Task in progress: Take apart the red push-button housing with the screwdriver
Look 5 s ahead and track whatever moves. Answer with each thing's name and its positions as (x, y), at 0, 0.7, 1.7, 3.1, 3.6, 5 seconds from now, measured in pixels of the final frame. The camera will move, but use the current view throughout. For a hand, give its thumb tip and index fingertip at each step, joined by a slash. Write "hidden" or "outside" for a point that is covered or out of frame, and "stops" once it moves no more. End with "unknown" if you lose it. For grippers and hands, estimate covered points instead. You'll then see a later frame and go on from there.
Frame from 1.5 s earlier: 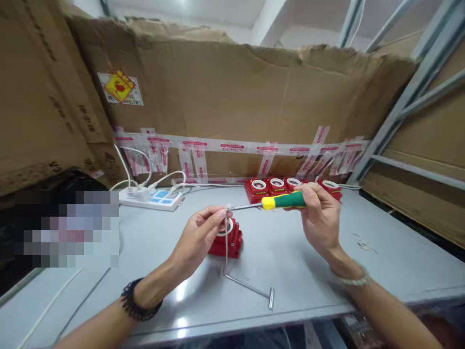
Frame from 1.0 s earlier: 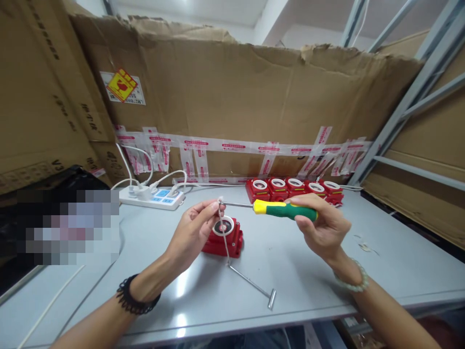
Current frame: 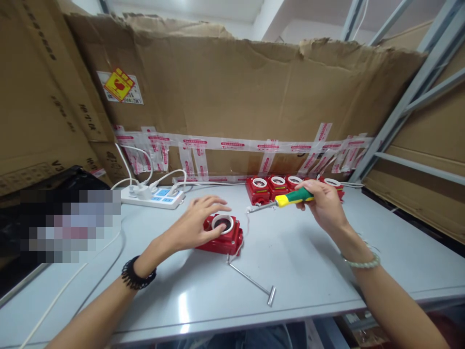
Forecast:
green and yellow screwdriver: (283, 200) (278, 208) (280, 209) (259, 216) (261, 216) (258, 219)
red push-button housing: (221, 235) (218, 216) (215, 212) (204, 223) stops
thin tether chain with screw: (245, 235) (246, 244) (246, 244) (234, 244) stops
left hand: (223, 223)/(231, 210) (217, 235)/(224, 197) (214, 231)/(219, 198) (209, 237)/(212, 210) stops
right hand: (303, 183)/(297, 191) (296, 188)/(292, 196) (301, 190)/(296, 196) (271, 206)/(270, 209) (277, 207)/(276, 203) (269, 207)/(277, 220)

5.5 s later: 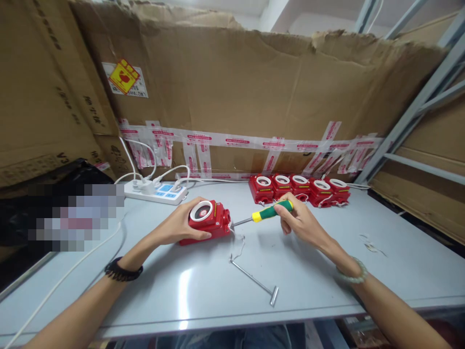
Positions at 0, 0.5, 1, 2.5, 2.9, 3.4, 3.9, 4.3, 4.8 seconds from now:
green and yellow screwdriver: (262, 214) (263, 215) (262, 217) (262, 217) (262, 220) (270, 216) (294, 209) (294, 221) (284, 227)
red push-button housing: (206, 220) (207, 221) (207, 219) (207, 221) (207, 222) (210, 221) (207, 219) (220, 209) (240, 207)
left hand: (211, 234)/(213, 208) (211, 233)/(213, 208) (210, 233)/(213, 208) (210, 236)/(214, 210) (210, 236)/(214, 211) (212, 236)/(216, 209) (207, 232)/(213, 205) (212, 215)/(225, 199) (223, 202)/(252, 193)
right hand: (276, 207)/(280, 211) (278, 211)/(279, 206) (275, 214)/(278, 206) (275, 208)/(277, 209) (275, 207)/(280, 217) (282, 196)/(282, 206) (290, 201)/(292, 199) (287, 222)/(285, 217) (290, 237)/(281, 227)

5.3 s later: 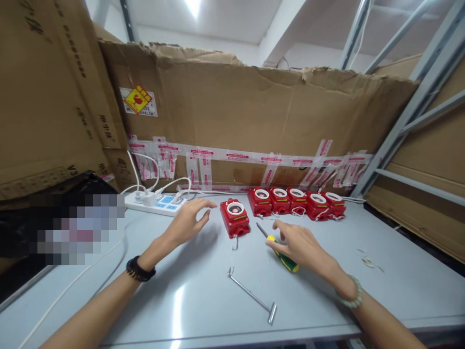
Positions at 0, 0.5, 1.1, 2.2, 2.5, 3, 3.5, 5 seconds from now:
red push-button housing: (235, 217) (231, 216) (233, 219) (234, 218) (234, 218) (234, 218) (234, 218) (216, 233)
small T-shaped metal hammer: (253, 296) (253, 296) (253, 296) (253, 296) (253, 296) (253, 296) (253, 297) (236, 262)
left hand: (209, 212)/(217, 209) (221, 222)/(224, 207) (224, 229)/(231, 210) (208, 219)/(214, 209) (213, 225)/(219, 215) (220, 227)/(223, 216) (249, 304)/(248, 286) (203, 247)/(213, 219)
right hand: (270, 241)/(274, 232) (236, 226)/(227, 216) (240, 233)/(228, 216) (257, 216)/(254, 215) (250, 227)/(250, 219) (253, 223)/(253, 215) (256, 227)/(254, 220) (268, 265)/(263, 233)

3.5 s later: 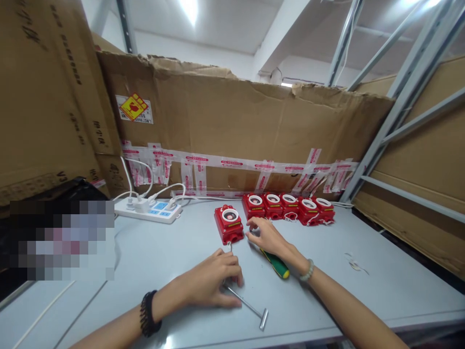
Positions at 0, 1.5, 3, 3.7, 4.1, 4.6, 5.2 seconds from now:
green and yellow screwdriver: (268, 255) (268, 255) (256, 227) (255, 229) stops
red push-button housing: (229, 224) (210, 240) (205, 222) (205, 225) (208, 232) stops
small T-shaped metal hammer: (246, 303) (228, 269) stops
thin tether chain with screw: (231, 248) (231, 248) (221, 251) (221, 252) (223, 256) stops
left hand: (241, 310)/(240, 292) (196, 254)/(207, 226) (201, 238)/(206, 212) (202, 242)/(207, 213) (206, 249)/(211, 222) (205, 246)/(209, 220) (202, 246)/(208, 221)
right hand: (249, 234)/(247, 227) (259, 270)/(256, 239) (266, 217)/(264, 220) (261, 222)/(262, 221) (266, 231)/(267, 223) (264, 227)/(267, 221) (264, 231)/(267, 220)

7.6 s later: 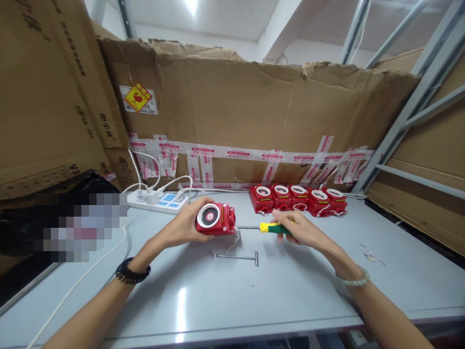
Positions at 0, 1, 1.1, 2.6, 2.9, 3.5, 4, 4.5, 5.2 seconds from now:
green and yellow screwdriver: (268, 228) (268, 229) (268, 228) (249, 240) (244, 253) (245, 309) (254, 256) (243, 308) (245, 271)
red push-button housing: (214, 219) (214, 220) (213, 220) (217, 223) (211, 219) (220, 232) (224, 241) stops
small T-shaped metal hammer: (238, 257) (238, 257) (238, 257) (238, 257) (235, 258) (234, 309) (245, 311) stops
thin tether chain with screw: (233, 245) (233, 245) (233, 245) (233, 251) (233, 265) (231, 302) (238, 297) (244, 305) (253, 317)
left hand: (212, 234)/(217, 208) (209, 234)/(217, 207) (209, 234)/(217, 208) (215, 235)/(221, 213) (208, 231)/(213, 210) (216, 246)/(226, 223) (228, 258)/(232, 229) stops
right hand: (273, 214)/(276, 234) (272, 238)/(270, 227) (275, 237)/(271, 226) (249, 248)/(253, 255) (252, 261)/(249, 262) (262, 320)/(250, 308) (256, 276)/(249, 261) (259, 319)/(251, 306) (248, 290)/(248, 273)

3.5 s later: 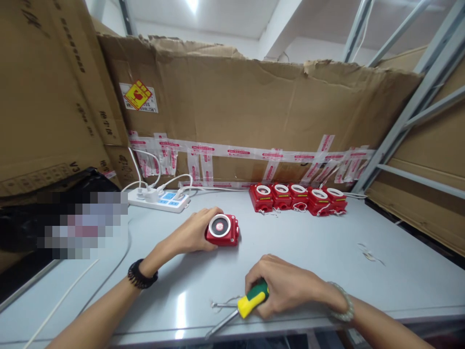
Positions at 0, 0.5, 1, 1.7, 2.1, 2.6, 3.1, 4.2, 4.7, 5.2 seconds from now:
green and yellow screwdriver: (245, 306) (254, 255) (243, 306) (244, 269) (238, 292) (241, 306) (278, 208) (259, 212) stops
red push-button housing: (220, 231) (223, 239) (224, 238) (223, 237) (223, 238) (223, 237) (227, 243) (229, 252) stops
small T-shaped metal hammer: (234, 306) (245, 308) stops
thin tether chain with screw: (231, 300) (238, 294) (244, 302) (253, 314) (254, 313) stops
left hand: (216, 244)/(225, 221) (228, 257)/(232, 227) (229, 257)/(231, 227) (228, 256)/(230, 225) (228, 256)/(231, 224) (228, 257)/(230, 226) (231, 260)/(237, 229) (241, 264)/(238, 239) stops
right hand: (261, 318)/(249, 305) (255, 274)/(249, 259) (258, 317)/(250, 304) (248, 288)/(248, 271) (254, 333)/(248, 289) (258, 329)/(250, 300) (286, 221)/(285, 208) (260, 190)/(264, 196) (258, 189)/(261, 194) (254, 189)/(259, 194)

